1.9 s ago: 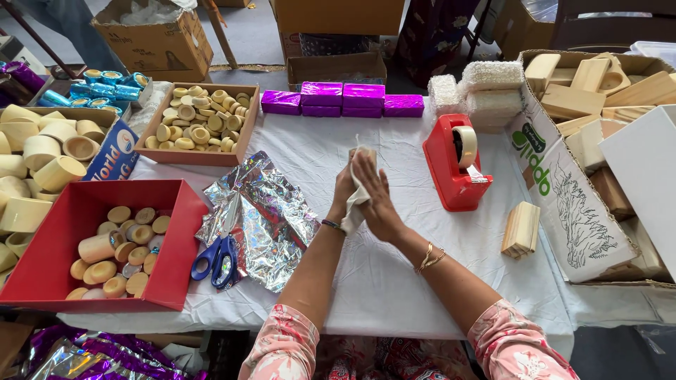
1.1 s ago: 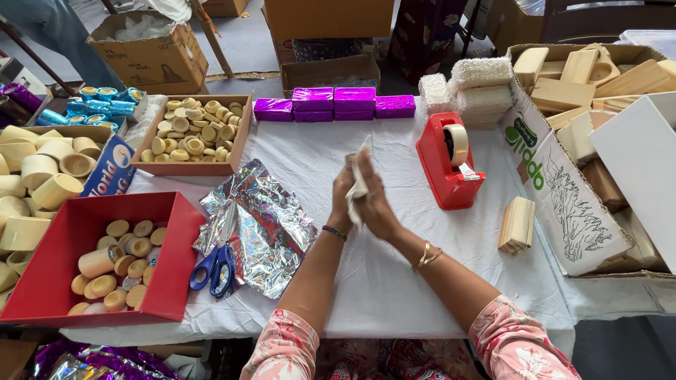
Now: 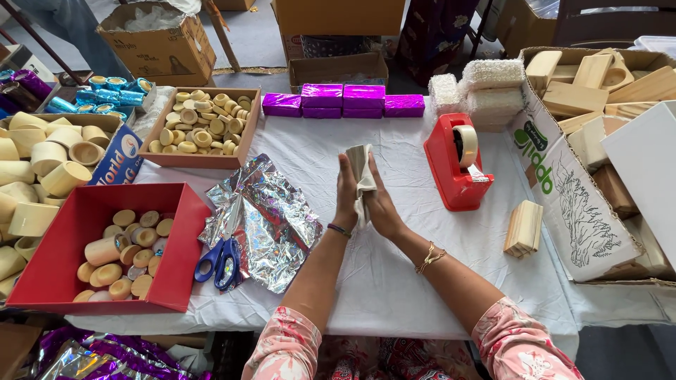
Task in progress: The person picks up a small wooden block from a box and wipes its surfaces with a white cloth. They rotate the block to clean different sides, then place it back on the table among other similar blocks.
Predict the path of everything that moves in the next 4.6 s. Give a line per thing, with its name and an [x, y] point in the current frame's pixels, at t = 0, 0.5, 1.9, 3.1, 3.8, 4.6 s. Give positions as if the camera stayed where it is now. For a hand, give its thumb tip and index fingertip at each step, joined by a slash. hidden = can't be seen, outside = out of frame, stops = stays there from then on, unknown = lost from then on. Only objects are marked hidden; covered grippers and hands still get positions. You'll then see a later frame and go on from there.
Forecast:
wooden box with swivel lid: [356, 167] [348, 168] [384, 172] [365, 170] [374, 167] [368, 169]
white wiping cloth: [365, 183] [357, 191] [397, 177] [381, 186] [401, 169] [385, 195]
left hand: [343, 160]/[364, 157] [344, 155]/[358, 155] [383, 168]/[369, 148] [360, 158]/[378, 158] [384, 162]/[371, 146] [370, 157]/[363, 145]
right hand: [367, 184]/[373, 153] [361, 191]/[364, 155] [398, 164]/[389, 162] [374, 177]/[385, 142] [408, 154]/[400, 151] [381, 203]/[370, 172]

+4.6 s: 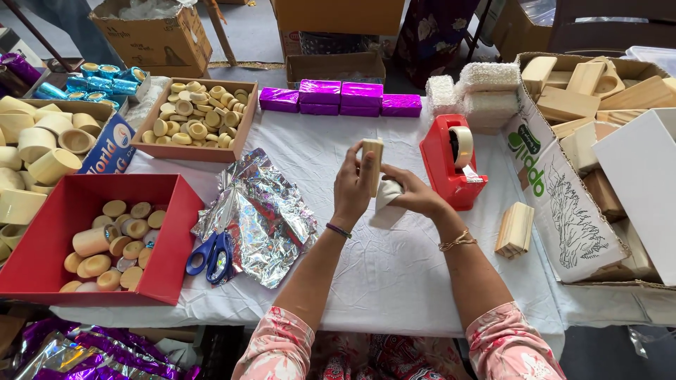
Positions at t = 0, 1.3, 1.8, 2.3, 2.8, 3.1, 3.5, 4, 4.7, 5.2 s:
white wiping cloth: [387, 193] [387, 170] [365, 188] [370, 200] [371, 205] [378, 208] [375, 208] [387, 198] [389, 194] [375, 187]
left hand: [374, 155]/[366, 143] [357, 153]/[377, 163] [354, 155]/[367, 172] [354, 152]/[364, 165] [367, 156]/[359, 148] [380, 162]/[361, 152] [362, 157]/[364, 163] [390, 173]/[371, 147] [388, 170]/[370, 147] [370, 166]/[374, 170]
right hand: [382, 202]/[372, 170] [384, 171]/[395, 159] [365, 194]/[362, 182] [365, 194]/[365, 190] [373, 184]/[370, 181] [375, 185]/[369, 181] [373, 186]/[368, 185] [384, 179]/[377, 178] [386, 168]/[383, 162] [380, 176]/[375, 163]

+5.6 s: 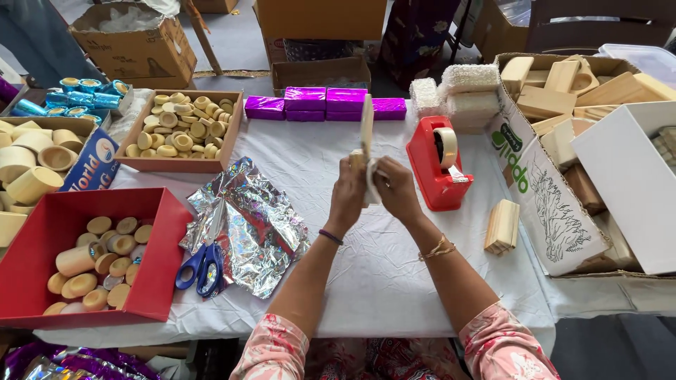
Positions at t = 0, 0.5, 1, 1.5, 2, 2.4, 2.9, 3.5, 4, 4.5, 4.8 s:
wooden box with swivel lid: [359, 175] [368, 175] [367, 177] [342, 173] [337, 171] [318, 165] [318, 167] [341, 171] [331, 162] [333, 168] [361, 185]
white wiping cloth: [372, 184] [380, 189] [377, 189] [350, 202] [350, 204] [350, 193] [337, 213] [355, 204] [371, 192] [349, 194] [372, 185]
left hand: [364, 165]/[361, 161] [377, 173]/[356, 148] [373, 170]/[359, 158] [339, 157]/[344, 156] [341, 158]/[340, 157] [306, 151]/[313, 146] [297, 157]/[317, 154] [333, 157]/[344, 155] [348, 157]/[333, 142] [319, 149]/[330, 148] [351, 161]/[360, 164]
right hand: [368, 175]/[366, 170] [372, 175]/[369, 176] [376, 179]/[372, 166] [356, 195]/[352, 183] [353, 194]/[346, 182] [354, 189]/[345, 180] [344, 208]/[337, 194] [361, 193]/[351, 177] [369, 188]/[360, 178] [353, 185]/[353, 172] [381, 171]/[374, 154]

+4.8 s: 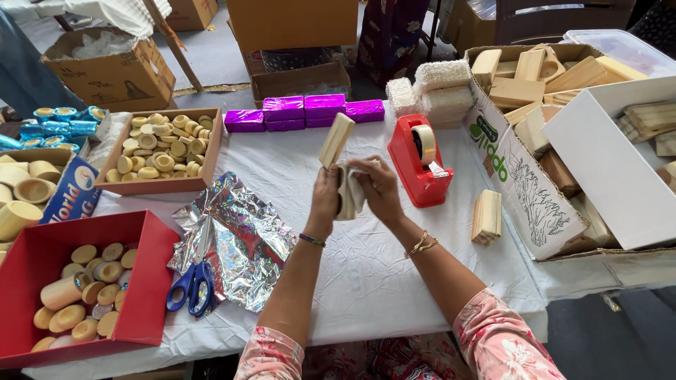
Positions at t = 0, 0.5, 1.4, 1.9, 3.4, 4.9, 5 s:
wooden box with swivel lid: [344, 190] [346, 190] [355, 197] [353, 197] [353, 191] [347, 187] [329, 182]
white wiping cloth: [354, 189] [351, 186] [360, 183] [357, 181] [361, 185] [352, 178] [334, 201]
left hand: [332, 167]/[341, 169] [333, 165]/[347, 168] [345, 171]/[359, 175] [341, 176]/[353, 174] [336, 168]/[348, 171] [330, 167]/[344, 158] [306, 161]/[321, 151]
right hand: [361, 174]/[353, 158] [359, 175]/[357, 165] [365, 169]/[363, 160] [357, 174]/[355, 164] [354, 175]/[354, 165] [358, 171]/[358, 163] [342, 190]/[338, 179]

